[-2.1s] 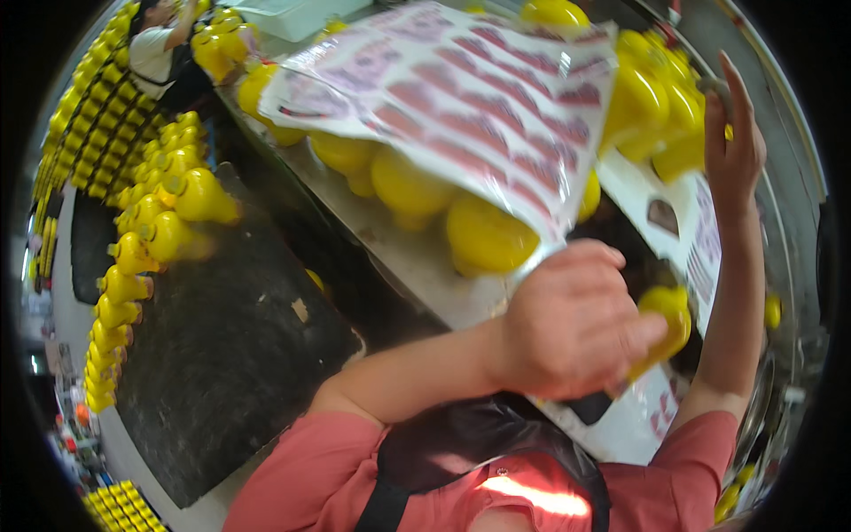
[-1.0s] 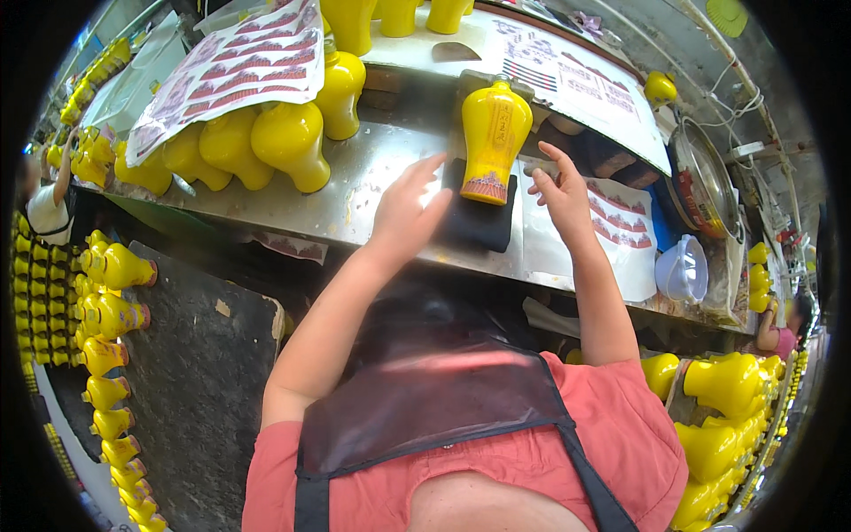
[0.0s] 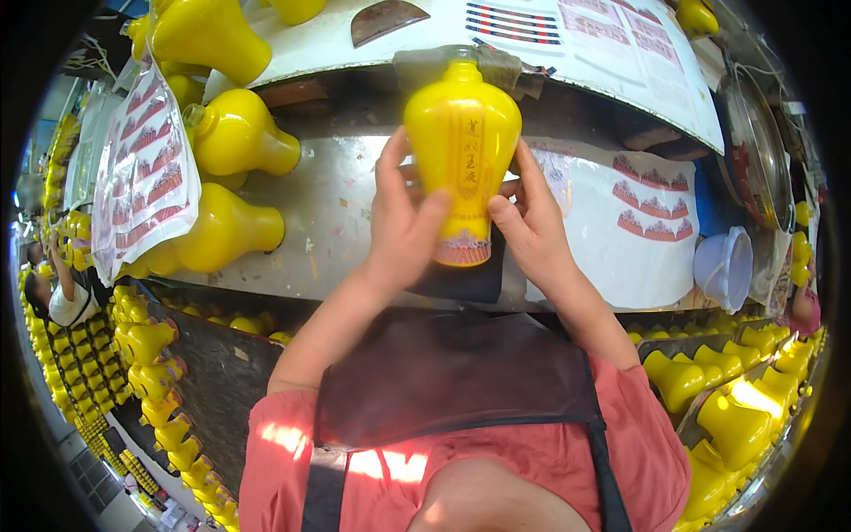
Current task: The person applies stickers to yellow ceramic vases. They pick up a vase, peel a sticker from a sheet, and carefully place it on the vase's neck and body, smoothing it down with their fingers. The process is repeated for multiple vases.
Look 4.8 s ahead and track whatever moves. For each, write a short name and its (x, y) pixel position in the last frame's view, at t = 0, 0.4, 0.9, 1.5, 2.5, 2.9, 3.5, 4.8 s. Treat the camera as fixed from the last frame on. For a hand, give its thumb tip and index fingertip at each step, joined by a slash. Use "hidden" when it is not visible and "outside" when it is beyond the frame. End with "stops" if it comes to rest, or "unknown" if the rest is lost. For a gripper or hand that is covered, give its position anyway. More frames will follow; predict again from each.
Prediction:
left hand: (442, 193)/(404, 132) (443, 197)/(401, 130) (431, 191)/(395, 130) (443, 198)/(402, 132) (443, 195)/(409, 133) (453, 154)/(406, 90) (451, 94)/(449, 85) (444, 100)/(443, 87)
right hand: (484, 202)/(512, 134) (482, 204)/(513, 134) (496, 204)/(525, 124) (487, 207)/(517, 123) (484, 193)/(498, 124) (484, 172)/(522, 89) (474, 108)/(492, 88) (474, 143)/(493, 88)

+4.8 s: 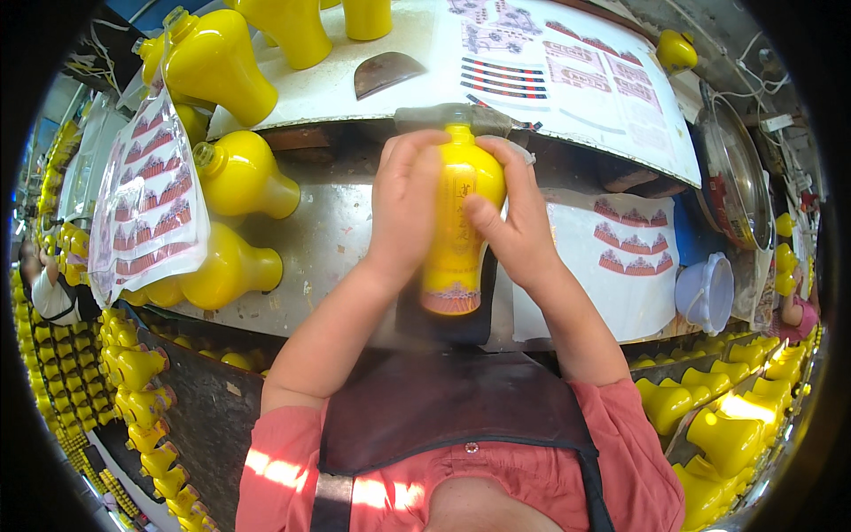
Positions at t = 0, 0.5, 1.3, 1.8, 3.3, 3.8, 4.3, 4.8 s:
brown half-round scraper: (387, 73) (387, 73) (387, 73) (387, 73) (383, 69) (454, 75) (517, 271) (548, 269)
left hand: (439, 156)/(438, 142) (428, 143)/(435, 139) (462, 265)/(431, 192) (462, 293)/(440, 221) (448, 292)/(430, 237) (461, 296)/(451, 242) (464, 297)/(420, 219) (460, 285)/(392, 190)
right hand: (467, 198)/(484, 145) (468, 234)/(497, 149) (460, 202)/(445, 159) (480, 231)/(452, 197) (389, 77)/(379, 41) (478, 65)/(452, 37) (504, 217)/(491, 201) (532, 202)/(526, 176)

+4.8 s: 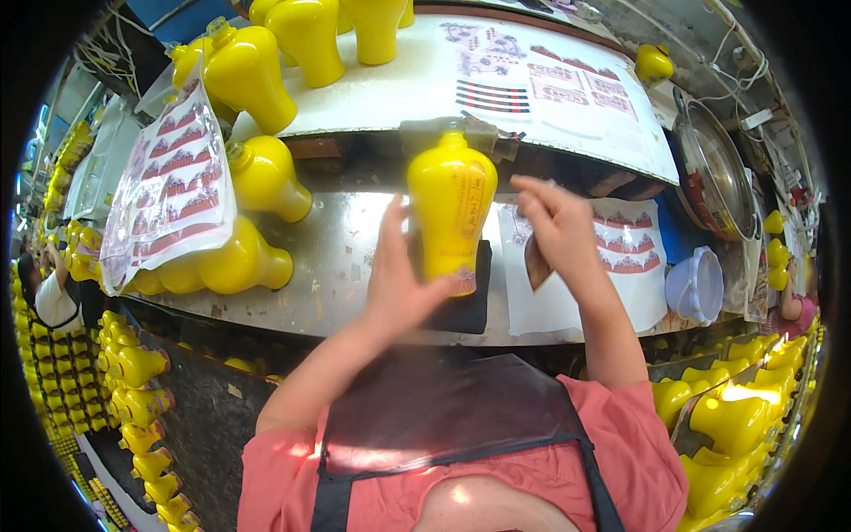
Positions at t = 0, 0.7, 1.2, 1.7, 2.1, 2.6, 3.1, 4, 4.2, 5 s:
brown half-round scraper: (537, 259) (543, 195) (552, 205) (545, 225) (539, 215) (534, 200) (523, 197) (561, 216) (540, 219) (520, 251)
narrow black and red sticker strip: (492, 130) (495, 127) (503, 128) (499, 128) (498, 129) (497, 131) (490, 136) (494, 167) (469, 162) (467, 178)
left hand: (457, 276)/(398, 191) (402, 171)/(419, 158) (431, 193)/(437, 161) (392, 183)/(438, 167) (444, 198)/(419, 159) (465, 179)/(469, 146) (455, 188)/(462, 169) (462, 187)/(460, 186) (432, 165)/(429, 169) (430, 169)/(427, 172)
right hand: (520, 201)/(514, 181) (537, 138)/(533, 137) (552, 157)/(539, 129) (548, 176)/(536, 139) (535, 163)/(537, 125) (532, 145)/(517, 161) (517, 146)/(507, 154) (522, 144)/(509, 159) (508, 154)/(502, 162) (500, 177)/(499, 180)

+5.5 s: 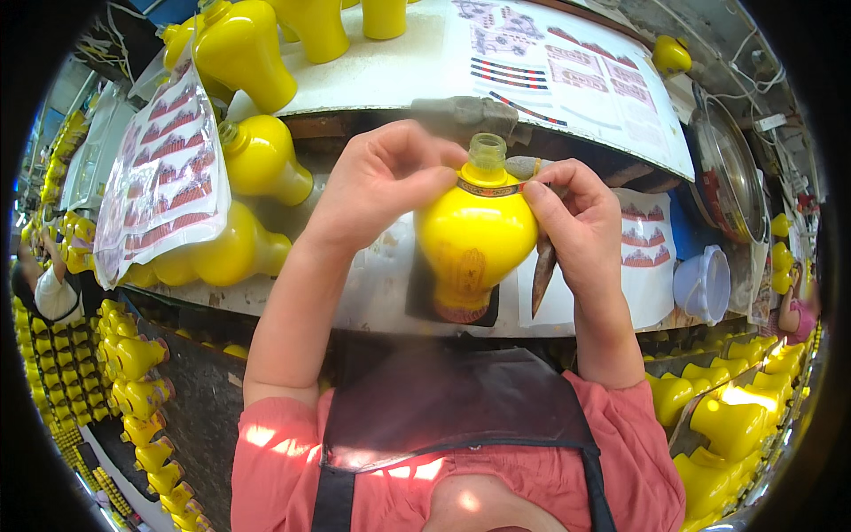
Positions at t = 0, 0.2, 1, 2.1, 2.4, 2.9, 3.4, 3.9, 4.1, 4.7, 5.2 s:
brown half-round scraper: (543, 270) (545, 269) (555, 267) (564, 254) (553, 246) (562, 255) (555, 259) (555, 258) (557, 263) (561, 270) (561, 271)
narrow black and red sticker strip: (489, 190) (488, 193) (490, 195) (487, 166) (487, 174) (490, 187) (487, 189) (479, 191) (483, 194) (492, 200) (491, 201)
left hand: (446, 175)/(438, 174) (446, 178)/(433, 176) (455, 180)/(446, 179) (464, 170)/(458, 148) (466, 169)/(465, 134) (467, 183)/(474, 141) (471, 188)/(473, 142) (456, 180)/(473, 139) (458, 180)/(473, 137) (465, 175)/(477, 139) (456, 215)/(457, 193)
right hand: (528, 186)/(528, 186) (524, 187)/(525, 186) (527, 182)/(520, 176) (528, 185)/(509, 135) (508, 164)/(492, 153) (510, 180)/(495, 161) (505, 178)/(489, 167) (497, 191)/(493, 173) (501, 195)/(500, 172) (507, 208)/(508, 177) (508, 203)/(506, 177)

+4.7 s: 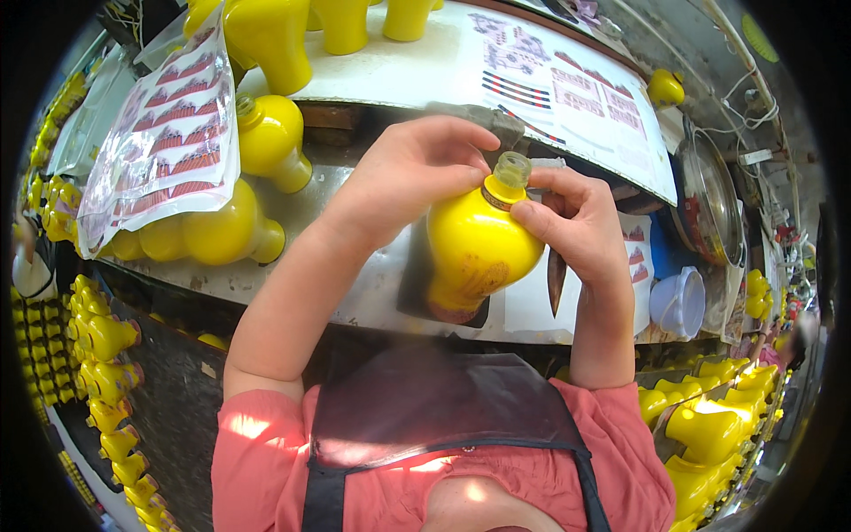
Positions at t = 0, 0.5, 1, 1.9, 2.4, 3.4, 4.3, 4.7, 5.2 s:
brown half-round scraper: (556, 273) (556, 273) (555, 275) (542, 296) (537, 290) (544, 280) (537, 263) stops
narrow black and red sticker strip: (497, 202) (497, 202) (498, 204) (496, 213) (497, 220) (498, 217) (486, 192) stops
left hand: (476, 176)/(489, 144) (466, 212)/(468, 191) (472, 218)/(483, 182) (502, 191)/(496, 164) (486, 220)/(492, 179) (470, 203)/(493, 168) (471, 193)/(481, 148) stops
right hand: (511, 210)/(511, 184) (513, 206)/(510, 183) (515, 207)/(512, 184) (518, 211)/(517, 207) (518, 204)/(521, 203) (515, 211)/(517, 190) (509, 184)/(512, 175) stops

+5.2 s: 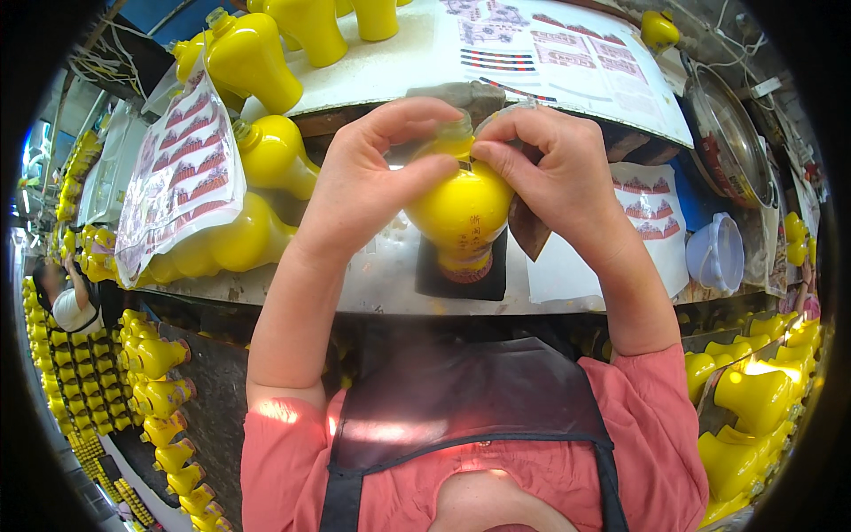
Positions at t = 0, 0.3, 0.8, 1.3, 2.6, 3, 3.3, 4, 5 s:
brown half-round scraper: (529, 226) (535, 226) (524, 244) (523, 247) (519, 226) (532, 225) (536, 220) (530, 210) (517, 266)
narrow black and red sticker strip: (464, 165) (468, 165) (475, 155) (465, 158) (465, 152) (472, 152) (459, 155) (453, 146) (449, 145)
left hand: (450, 164)/(453, 120) (451, 166)/(457, 122) (461, 164)/(451, 122) (468, 168)/(456, 121) (451, 155)/(451, 113) (455, 160)/(455, 116) (447, 156)/(458, 113) (443, 146)/(451, 102) (430, 144)/(438, 99)
right hand: (484, 147)/(487, 142) (489, 152)/(487, 143) (503, 156)/(489, 146) (503, 157)/(489, 144) (481, 141)/(486, 137) (482, 142)/(487, 131) (480, 148)/(486, 132) (477, 137)/(484, 132) (486, 177)/(468, 139)

